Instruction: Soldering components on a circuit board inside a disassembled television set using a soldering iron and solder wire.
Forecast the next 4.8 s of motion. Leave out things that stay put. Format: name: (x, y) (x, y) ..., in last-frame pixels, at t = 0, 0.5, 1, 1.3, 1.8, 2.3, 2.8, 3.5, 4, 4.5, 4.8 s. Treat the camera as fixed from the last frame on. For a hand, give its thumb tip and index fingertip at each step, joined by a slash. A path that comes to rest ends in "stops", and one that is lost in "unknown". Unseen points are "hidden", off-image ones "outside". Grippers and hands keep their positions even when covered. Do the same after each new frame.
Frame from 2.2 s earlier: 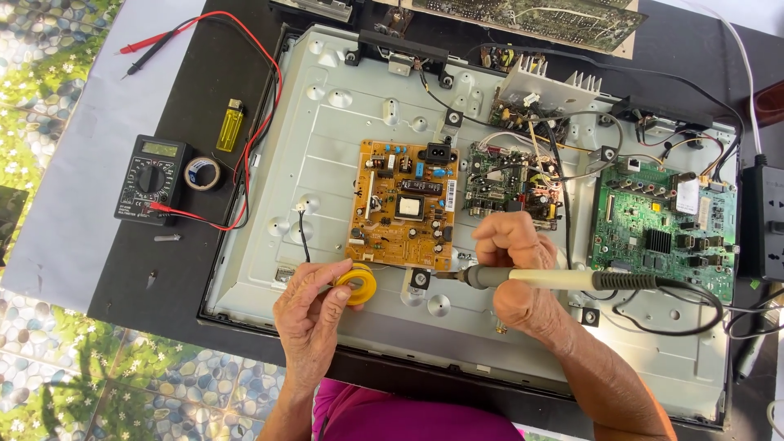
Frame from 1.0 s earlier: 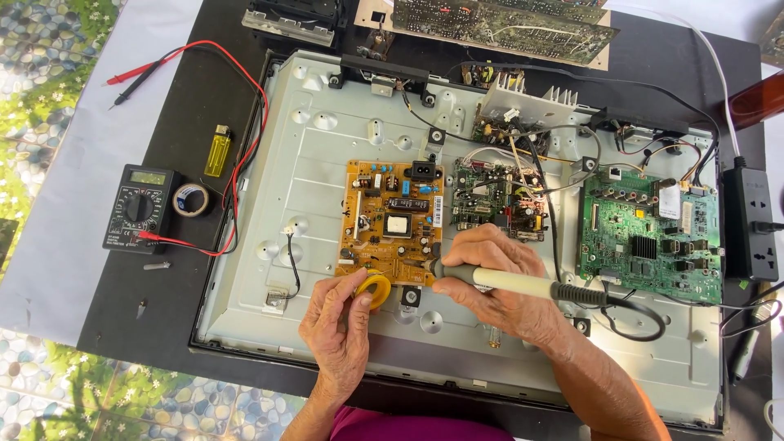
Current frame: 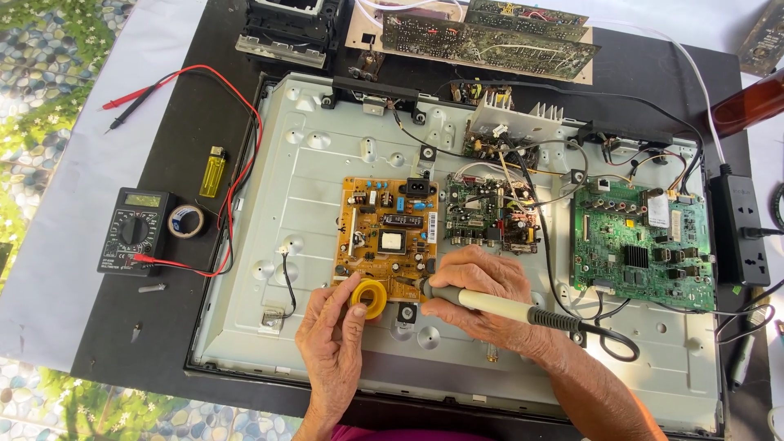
cream and grey soldering iron: (492, 304) (499, 313) (497, 315) (495, 315) (492, 316) stops

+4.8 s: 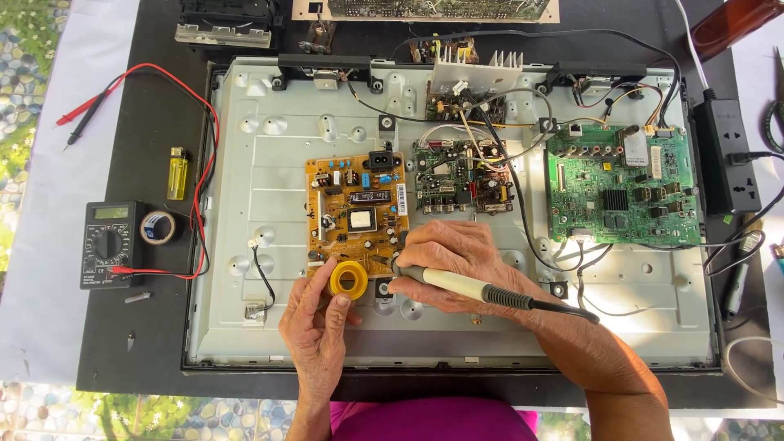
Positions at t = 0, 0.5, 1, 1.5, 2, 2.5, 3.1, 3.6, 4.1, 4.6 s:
cream and grey soldering iron: (453, 283) (465, 276) (465, 274) (463, 273) (462, 273) (466, 273) (462, 269) (462, 269) (463, 269) (461, 253)
yellow solder wire spool: (348, 281) (353, 284) (360, 274) (361, 273) (361, 272) (362, 274) (363, 273) (362, 276) stops
left hand: (341, 296)/(332, 264) (345, 299)/(337, 265) (353, 288)/(347, 256) (352, 287)/(347, 255) (354, 288)/(347, 256) stops
right hand: (388, 287)/(404, 260) (393, 279)/(410, 256) (399, 264)/(419, 253) (398, 264)/(417, 254) (398, 265)/(417, 254) (399, 264)/(419, 254) (398, 263)/(419, 251) (394, 264)/(416, 255) (403, 262)/(415, 258) (408, 251)/(418, 253)

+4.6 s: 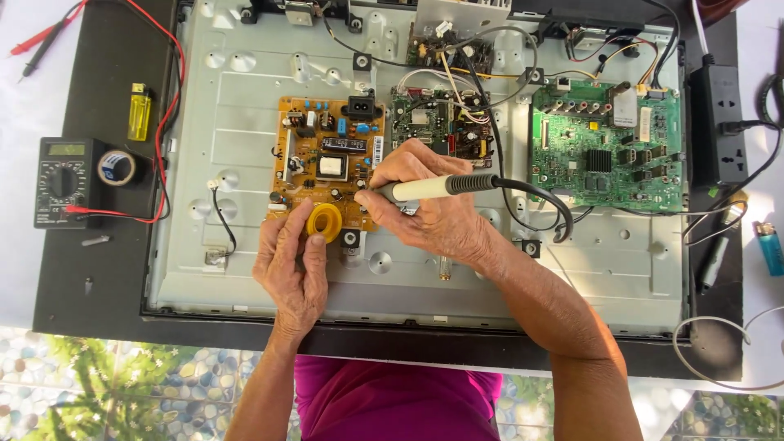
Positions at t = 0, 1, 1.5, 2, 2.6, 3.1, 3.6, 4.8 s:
cream and grey soldering iron: (420, 189) (418, 186) (419, 187) (504, 182) (488, 145) (463, 130) (450, 134) (441, 139)
yellow solder wire spool: (323, 222) (325, 221) (327, 219) (324, 219) (336, 147) (349, 129) stops
left hand: (311, 231)/(306, 201) (312, 233)/(308, 201) (316, 233)/(307, 202) (311, 233)/(307, 202) (323, 155)/(324, 119) (334, 128)/(349, 96) (332, 120)/(349, 93) (334, 116)/(345, 91)
right hand: (364, 185)/(373, 186) (360, 186)/(377, 183) (365, 182)/(392, 182) (411, 157)/(434, 151) (407, 133)/(426, 107) (405, 125)/(414, 101) (400, 131)/(402, 106) (397, 133)/(396, 110)

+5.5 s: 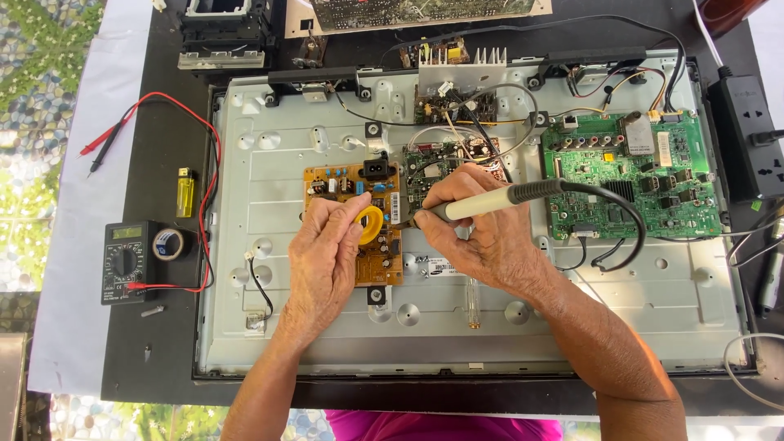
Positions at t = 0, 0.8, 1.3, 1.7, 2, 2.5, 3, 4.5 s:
cream and grey soldering iron: (477, 205) (466, 214) (457, 221) stops
yellow solder wire spool: (368, 224) (377, 237) stops
left hand: (352, 221)/(367, 193) (362, 233)/(385, 209) (361, 234)/(382, 213) (360, 235)/(384, 216) stops
right hand: (417, 212)/(424, 209) (417, 214)/(422, 216) (414, 220)/(419, 221) (414, 223)/(418, 222) (415, 223)/(422, 221) (411, 225)/(426, 226) (413, 225)/(422, 226) (415, 224)/(430, 233)

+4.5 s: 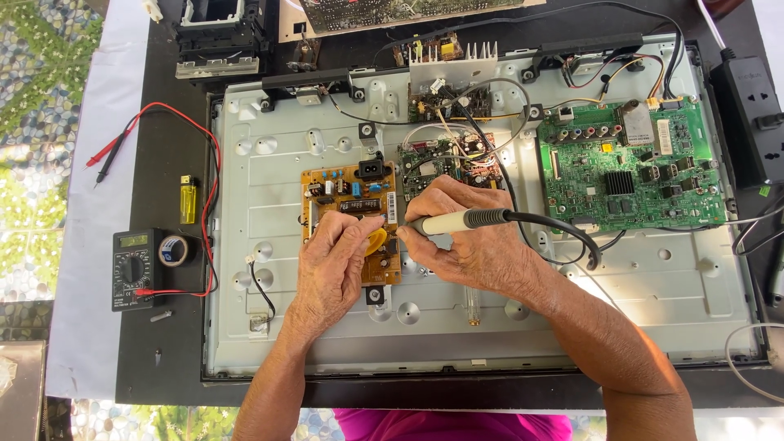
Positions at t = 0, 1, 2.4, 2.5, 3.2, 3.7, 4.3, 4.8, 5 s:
yellow solder wire spool: (374, 240) (374, 237) (373, 237) (373, 237) (381, 247) (386, 250) stops
left hand: (359, 235)/(382, 217) (357, 233)/(382, 211) (359, 233)/(381, 213) (359, 233)/(380, 213) (366, 243)/(389, 226) (370, 247)/(397, 229) stops
right hand: (406, 222)/(421, 231) (407, 221)/(411, 220) (406, 216)/(411, 217) (404, 216)/(411, 218) (408, 219)/(425, 229) (411, 224)/(434, 236) stops

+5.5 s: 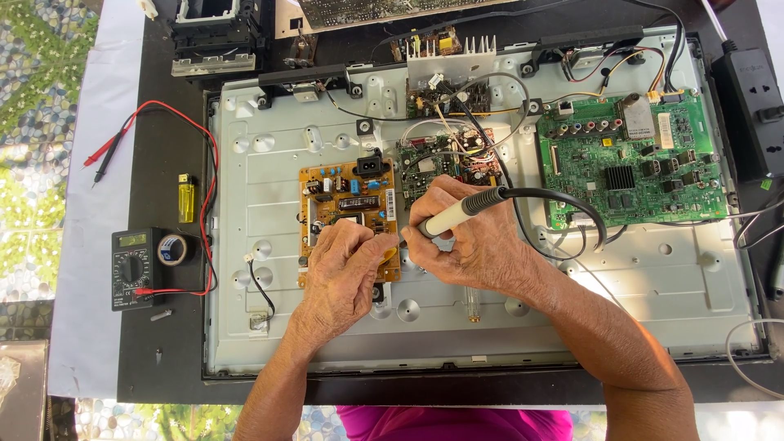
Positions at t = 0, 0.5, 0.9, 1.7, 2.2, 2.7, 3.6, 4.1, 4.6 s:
cream and grey soldering iron: (446, 219) (447, 218) (447, 217) (460, 218) (450, 223) (446, 239) (430, 251) stops
yellow solder wire spool: (388, 254) (388, 256) (389, 255) (354, 242) (359, 245) stops
left hand: (373, 248)/(399, 236) (373, 249)/(397, 240) (372, 249)/(397, 242) (338, 236)/(367, 225) (346, 236)/(373, 225) (348, 240)/(371, 232) (356, 236)/(372, 240) (358, 234)/(372, 236) (351, 238)/(369, 236)
right hand: (413, 228)/(434, 235) (427, 233)/(441, 239) (417, 227)/(435, 239) (411, 220)/(419, 224) (405, 222)/(415, 227) (393, 237)/(396, 232) (382, 249)/(385, 239) stops

